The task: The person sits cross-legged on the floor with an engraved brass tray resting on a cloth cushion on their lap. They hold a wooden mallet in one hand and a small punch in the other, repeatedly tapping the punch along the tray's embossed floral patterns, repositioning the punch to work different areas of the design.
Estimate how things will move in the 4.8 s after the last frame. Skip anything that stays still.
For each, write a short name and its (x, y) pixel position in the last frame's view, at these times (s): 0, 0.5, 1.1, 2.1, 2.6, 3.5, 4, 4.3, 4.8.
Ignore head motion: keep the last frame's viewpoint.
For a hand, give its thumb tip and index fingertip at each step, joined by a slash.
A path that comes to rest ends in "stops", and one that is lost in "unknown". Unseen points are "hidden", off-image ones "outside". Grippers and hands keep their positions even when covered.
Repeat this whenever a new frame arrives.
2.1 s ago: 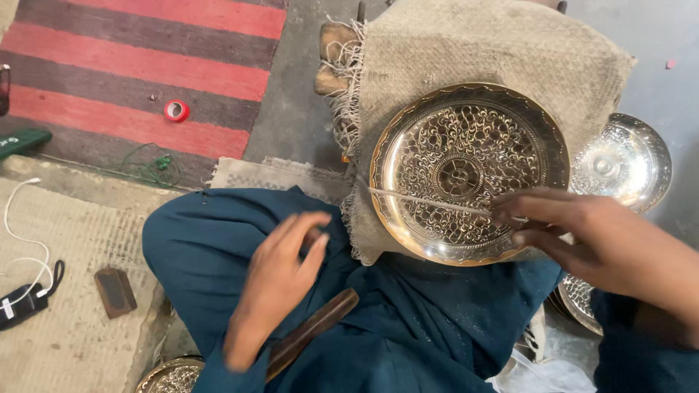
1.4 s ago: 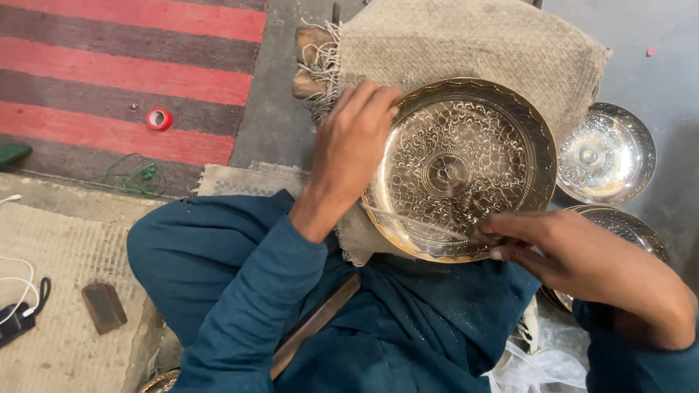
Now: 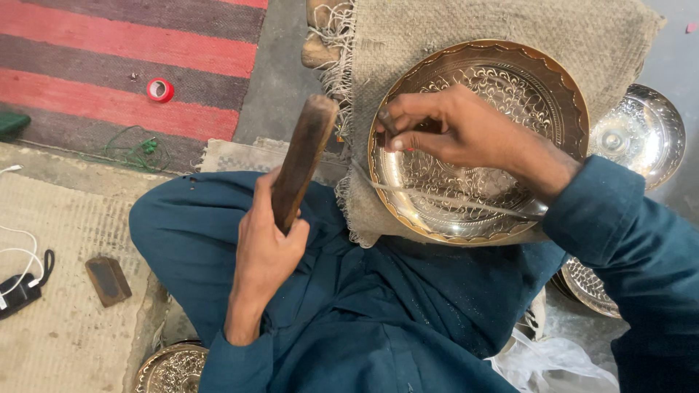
wooden stick mallet: (297, 172) (297, 149) (298, 146) (301, 124) (298, 119) (314, 126) (299, 135) (287, 143) (302, 164)
left hand: (298, 216)/(283, 166) (286, 195)/(288, 127) (287, 192)/(274, 126) (278, 171)/(286, 107) (278, 165)/(277, 106) (277, 168)/(280, 110) (278, 166)/(273, 107) (275, 180)/(269, 120) (304, 210)/(287, 154)

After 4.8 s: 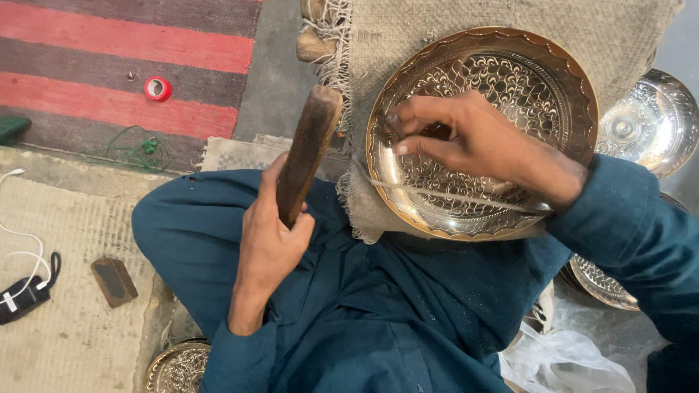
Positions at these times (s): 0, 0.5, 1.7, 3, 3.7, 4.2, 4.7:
wooden stick mallet: (300, 164) (312, 150) (309, 151) (304, 139) (299, 137) (279, 138) (250, 163)
small metal punch with red tape: (393, 126) (395, 121) (395, 128) (389, 126) (388, 121) (385, 129) (441, 104)
left hand: (305, 209)/(286, 152) (291, 185)/(283, 119) (290, 173)/(288, 115) (287, 168)/(275, 108) (290, 179)/(281, 114) (282, 184)/(280, 124) (270, 205)/(245, 163)
right hand: (402, 149)/(396, 132) (405, 149)/(396, 128) (405, 151)/(397, 134) (403, 150)/(392, 133) (400, 147)/(388, 128) (401, 152)/(387, 141) (434, 114)/(427, 100)

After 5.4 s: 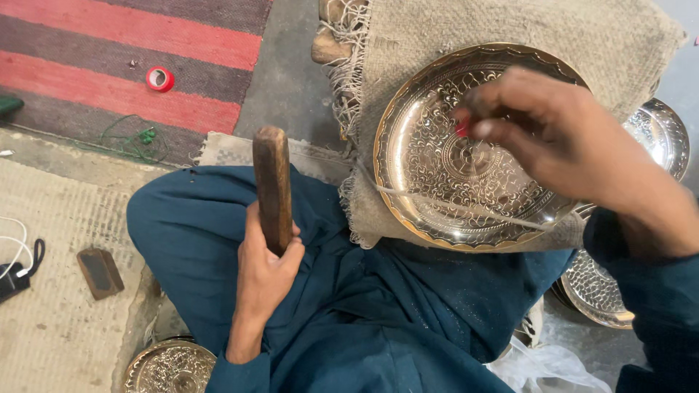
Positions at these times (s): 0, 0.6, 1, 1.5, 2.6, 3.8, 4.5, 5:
wooden stick mallet: (275, 199) (289, 206) (305, 194) (309, 179) (321, 163) (307, 163) (297, 158) (313, 177)
small metal punch with red tape: (469, 114) (403, 136) (398, 136) (393, 140) (392, 138) (398, 134) (427, 110) (399, 127)
left hand: (295, 238)/(280, 207) (308, 246)/(286, 204) (319, 240)/(298, 194) (313, 218)/(291, 166) (307, 197)/(295, 141) (310, 205)/(292, 148) (292, 198)/(283, 139) (328, 224)/(306, 172)
right hand: (484, 134)/(471, 120) (414, 160)/(402, 148) (410, 160)/(398, 144) (410, 161)/(390, 138) (410, 159)/(393, 148) (410, 161)/(393, 139) (425, 127)/(418, 124) (408, 148)/(395, 127)

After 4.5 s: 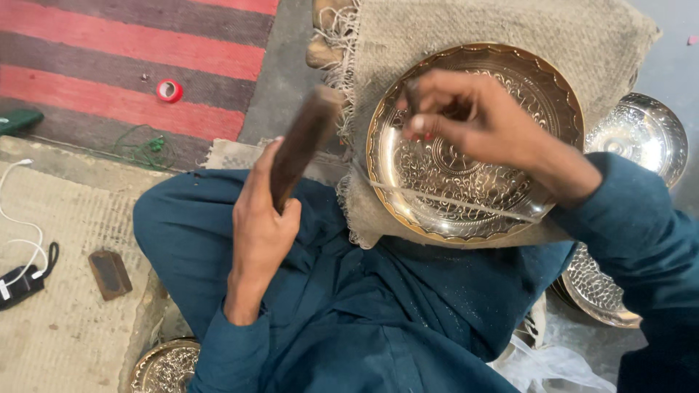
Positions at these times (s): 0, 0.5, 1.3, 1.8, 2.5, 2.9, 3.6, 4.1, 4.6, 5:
wooden stick mallet: (294, 157) (311, 177) (306, 161) (293, 158) (315, 151) (308, 150) (305, 133) (311, 134) (309, 141) (305, 146)
small metal punch with red tape: (414, 107) (391, 126) (383, 136) (390, 119) stops
left hand: (290, 197)/(280, 139) (326, 222)/(304, 172) (307, 204)/(297, 146) (305, 203)/(282, 147) (296, 187)/(288, 126) (290, 176)/(287, 119) (293, 166)/(280, 111) (293, 171)/(292, 118) (291, 170)/(287, 114) (286, 166)/(285, 115)
right hand: (413, 123)/(407, 120) (400, 146)/(387, 126) (398, 155)/(377, 142) (399, 142)/(394, 128) (403, 145)/(394, 129) (400, 142)/(395, 131) (400, 141)/(391, 127) (402, 144)/(392, 128) (399, 146)/(389, 134) (401, 147)/(387, 134)

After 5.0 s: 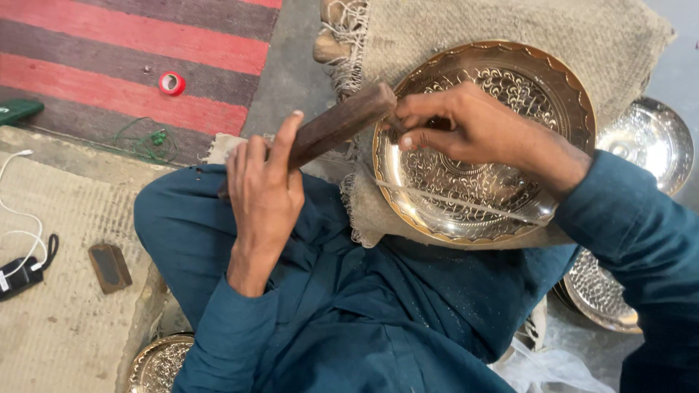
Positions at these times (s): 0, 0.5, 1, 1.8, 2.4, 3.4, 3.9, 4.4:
wooden stick mallet: (310, 143) (279, 169) (296, 313) (314, 313) (314, 313) (314, 313) (321, 305) (328, 299)
small metal punch with red tape: (394, 123) (455, 90) (507, 65) (521, 227) (549, 249) (647, 221) (574, 170) (411, 114)
thin beige cord: (459, 203) (459, 203) (459, 203) (457, 203) (462, 217) (474, 213) (477, 220) (463, 211)
left hand: (290, 163)/(291, 111) (284, 212)/(270, 174) (277, 349)/(285, 306) (390, 124)/(381, 101) (426, 80)/(444, 48) (425, 147)/(432, 100) (445, 250)/(459, 204) (319, 333)/(305, 294)
right hand: (407, 146)/(393, 133) (460, 104)/(468, 99) (514, 54)/(507, 54) (522, 237)/(519, 209) (533, 255)/(535, 234) (642, 228)/(656, 234) (585, 179)/(580, 168) (420, 141)/(404, 126)

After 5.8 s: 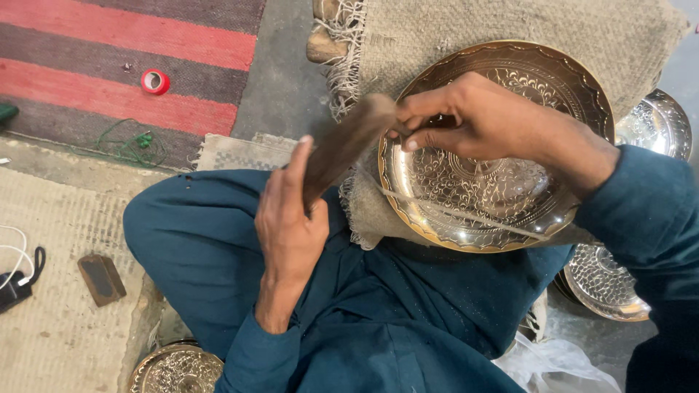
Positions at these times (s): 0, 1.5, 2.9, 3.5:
wooden stick mallet: (328, 164) (315, 151) (317, 136) (321, 132)
small metal punch with red tape: (399, 129) (402, 115) stops
left hand: (313, 198)/(303, 137) (307, 195)/(293, 130) (301, 167)/(290, 106) (303, 168)/(293, 105)
right hand: (412, 151)/(398, 137) (416, 140)/(402, 117) (414, 137)/(403, 118) (413, 139)/(398, 122)

